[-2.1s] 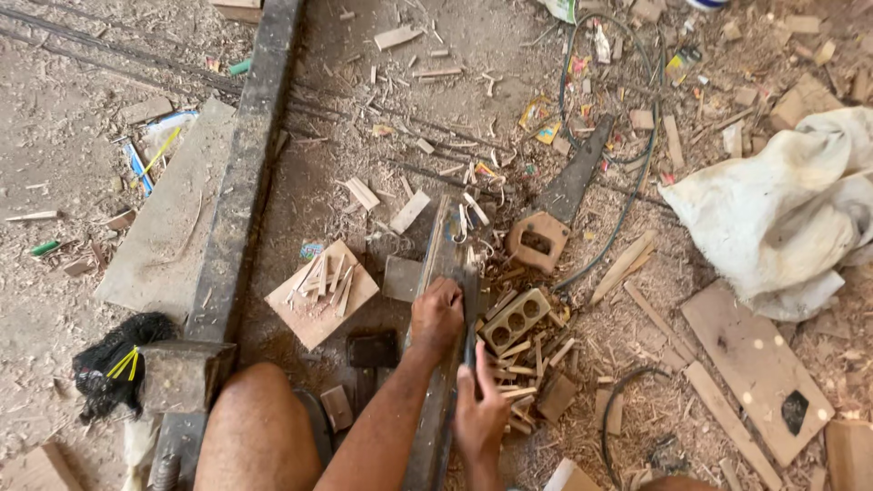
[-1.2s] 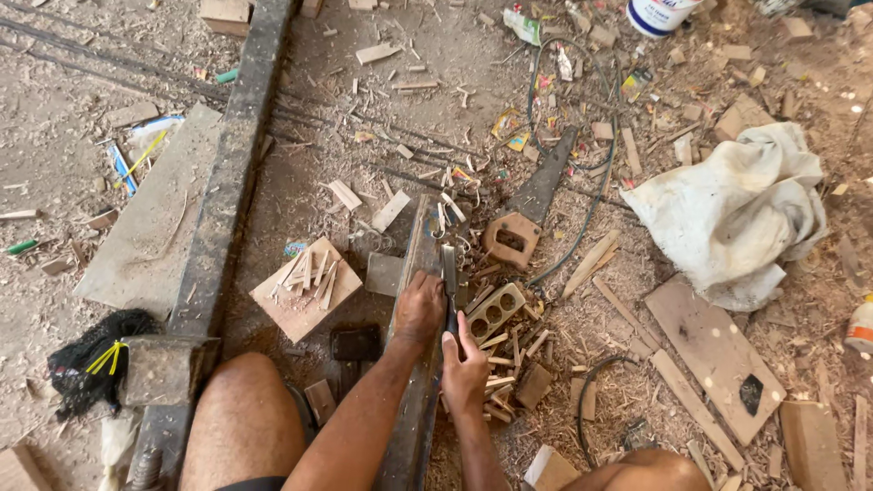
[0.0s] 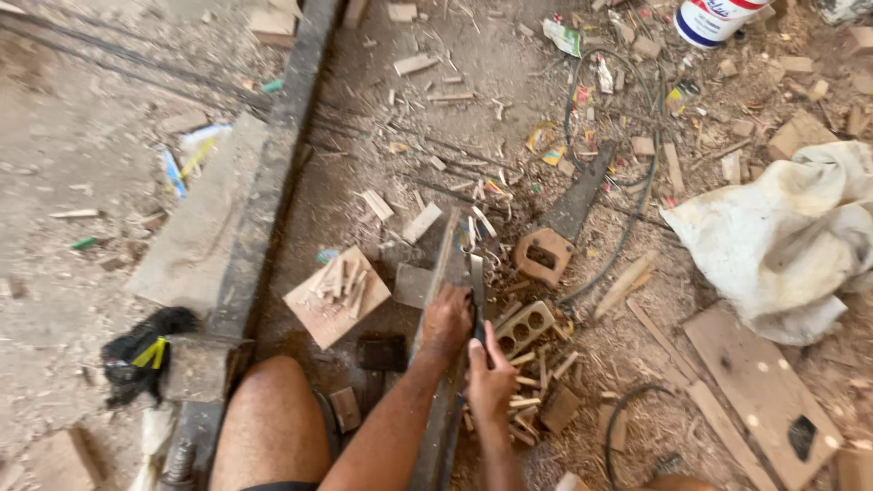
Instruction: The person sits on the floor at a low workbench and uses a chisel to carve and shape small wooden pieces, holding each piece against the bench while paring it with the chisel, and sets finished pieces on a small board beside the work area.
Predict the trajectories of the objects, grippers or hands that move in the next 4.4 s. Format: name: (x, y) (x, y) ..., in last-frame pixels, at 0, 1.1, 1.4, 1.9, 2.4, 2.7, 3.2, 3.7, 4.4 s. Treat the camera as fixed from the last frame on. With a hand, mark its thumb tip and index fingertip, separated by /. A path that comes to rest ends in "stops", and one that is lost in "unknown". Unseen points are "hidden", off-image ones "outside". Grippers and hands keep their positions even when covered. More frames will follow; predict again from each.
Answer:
black-handled chisel: (479, 316) (588, 342) (586, 342) (550, 331) (525, 328) (491, 320) (475, 359) (476, 353) (480, 349)
small wooden peg: (468, 277) (330, 309) stops
small wooden peg: hidden hidden hidden (452, 284) (453, 260) (466, 271) (475, 272) stops
left hand: (467, 298)/(470, 291) (486, 382)/(486, 383) (504, 366)/(500, 362) (446, 286)/(441, 267) (439, 267)/(439, 260) (462, 292)/(459, 293) (467, 299)/(460, 304) (458, 292)/(459, 293) (460, 292)/(464, 293)
right hand: (472, 351)/(485, 331) (590, 365)/(595, 342) (586, 370)/(591, 350) (547, 356)/(556, 337) (517, 353)/(530, 334) (481, 355)/(502, 331) (468, 395)/(488, 369) (469, 384)/(485, 361) (478, 376)/(497, 350)

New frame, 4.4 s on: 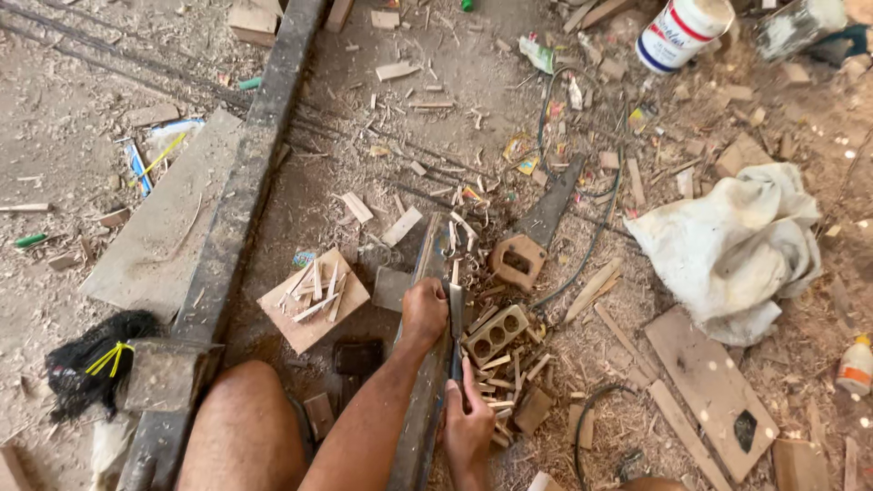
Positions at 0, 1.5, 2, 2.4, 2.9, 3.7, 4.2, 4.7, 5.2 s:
black-handled chisel: (457, 349) (459, 320) (454, 345) (459, 323) (474, 328) (455, 355) (465, 321) (468, 329) (459, 322)
right hand: (455, 374)/(473, 350) (452, 343)/(469, 320) (449, 367)/(470, 338) (455, 359)/(471, 336) (473, 353)/(482, 333) (453, 374)/(472, 349) (457, 360)/(472, 337) (465, 359)/(476, 336) (456, 356)/(467, 335)

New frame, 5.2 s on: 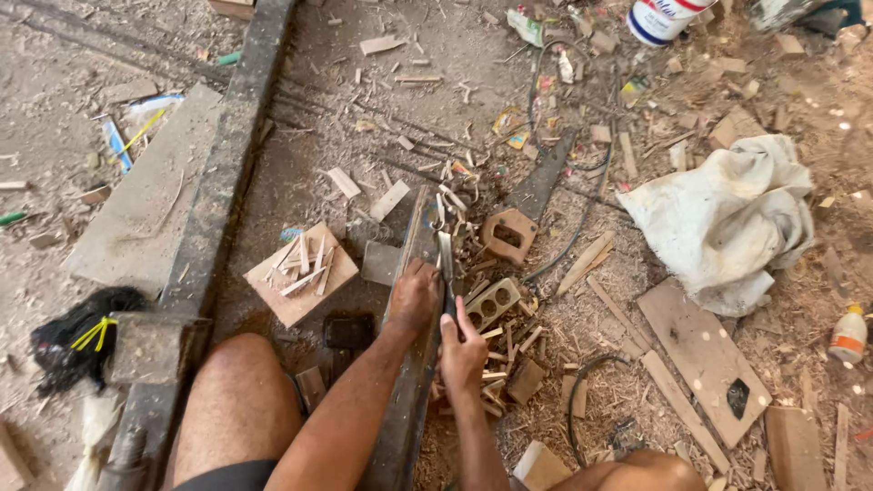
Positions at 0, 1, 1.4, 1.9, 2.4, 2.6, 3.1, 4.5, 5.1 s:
black-handled chisel: (449, 296) (542, 301) (540, 306) (511, 293) (493, 293) (490, 293) (486, 293) (455, 300) (451, 305)
small wooden peg: hidden hidden hidden (426, 242) (412, 232) (417, 239) (425, 252) (437, 253) (439, 249)
left hand: (436, 274)/(436, 274) (430, 322)/(436, 326) (481, 334)/(484, 327) (416, 226)/(416, 223) (403, 223)/(414, 212) (406, 232)/(409, 210) (428, 258)/(433, 237) (435, 278)/(437, 259) (429, 272)/(434, 273)
right hand: (446, 330)/(457, 310) (540, 322)/(547, 305) (538, 326)/(544, 311) (507, 317)/(516, 302) (489, 314)/(498, 300) (485, 315)/(496, 301) (481, 315)/(491, 298) (454, 324)/(466, 303) (446, 335)/(461, 314)

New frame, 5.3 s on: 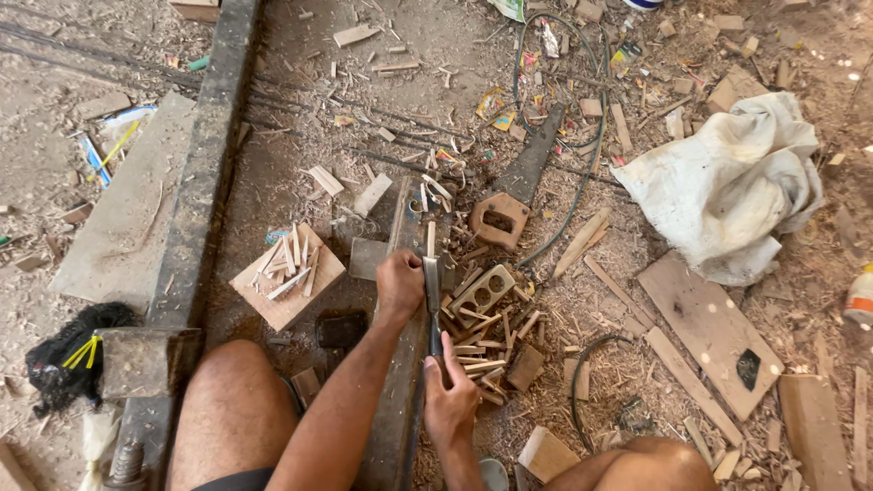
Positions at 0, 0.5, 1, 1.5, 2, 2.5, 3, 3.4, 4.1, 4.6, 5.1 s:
black-handled chisel: (435, 325) (439, 318) (445, 298) (447, 309) (453, 286) (450, 291) (444, 290) (441, 325) (447, 301) (447, 308) (452, 285)
right hand: (434, 358)/(451, 333) (435, 353)/(452, 327) (442, 332)/(456, 309) (448, 323)/(460, 301) (456, 316)/(464, 295) (446, 317)/(461, 292) (445, 318)/(457, 292) (442, 353)/(459, 325) (446, 340)/(459, 315) (446, 326)/(460, 302) (453, 318)/(464, 295)

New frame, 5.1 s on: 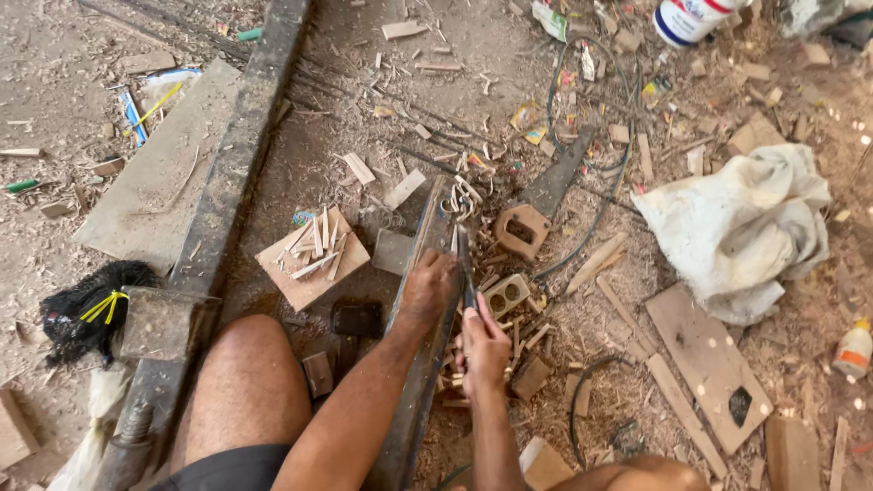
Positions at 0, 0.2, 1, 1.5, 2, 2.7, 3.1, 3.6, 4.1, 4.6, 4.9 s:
black-handled chisel: (469, 289) (470, 301) (463, 310) (464, 301) (470, 299) (459, 312) (458, 296) (480, 297) (526, 296) (575, 312) (576, 310)
small wooden peg: (454, 241) (453, 244) (456, 238) (454, 254) (453, 245) (455, 240) (451, 248) (451, 246) (319, 247) (320, 235) (320, 235)
left hand: (450, 267)/(452, 258) (454, 264)/(449, 262) (450, 266)/(444, 267) (450, 267)/(445, 270) (452, 265)/(447, 263) (447, 268)/(447, 267) (446, 268)/(444, 267) (447, 265)/(444, 260) (328, 262)/(319, 250) (436, 347)/(436, 338) (474, 338)/(478, 337)
right hand: (467, 322)/(479, 301) (467, 328)/(480, 307) (462, 340)/(476, 316) (460, 327)/(473, 304) (467, 327)/(480, 306) (458, 338)/(473, 315) (456, 329)/(469, 306) (484, 312)/(477, 302) (532, 315)/(528, 303) (579, 333)/(577, 313) (578, 332)/(578, 311)

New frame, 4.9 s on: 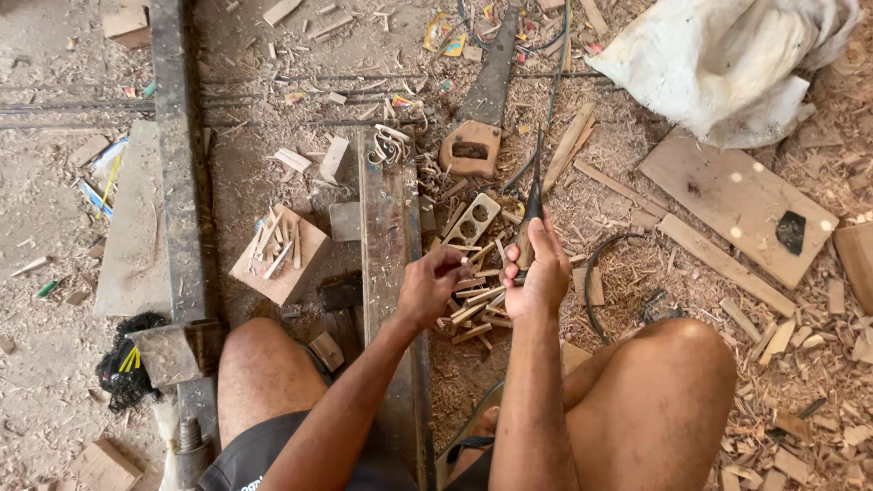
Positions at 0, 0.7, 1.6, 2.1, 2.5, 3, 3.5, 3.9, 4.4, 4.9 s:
black-handled chisel: (533, 202) (484, 207) (435, 257) (438, 241) (436, 227) (435, 238) (439, 237) (436, 261) (440, 241) (434, 223)
small wooden peg: (457, 263) (388, 187) (419, 184) (423, 184) (422, 188) (409, 188) (414, 187) (415, 184) (417, 179) (419, 188)
left hand: (460, 271)/(464, 268) (383, 198)/(382, 194) (415, 205)/(417, 206) (420, 208)/(420, 206) (422, 207)/(418, 210) (416, 202)/(412, 203) stops
right hand: (537, 222)/(542, 203) (482, 232)/(492, 211) (436, 286)/(449, 256) (442, 268)/(452, 242) (443, 258)/(451, 234) (439, 263)/(450, 236) (443, 263)/(453, 237) (440, 284)/(454, 255) (443, 275)/(455, 249) (440, 261)/(450, 234)

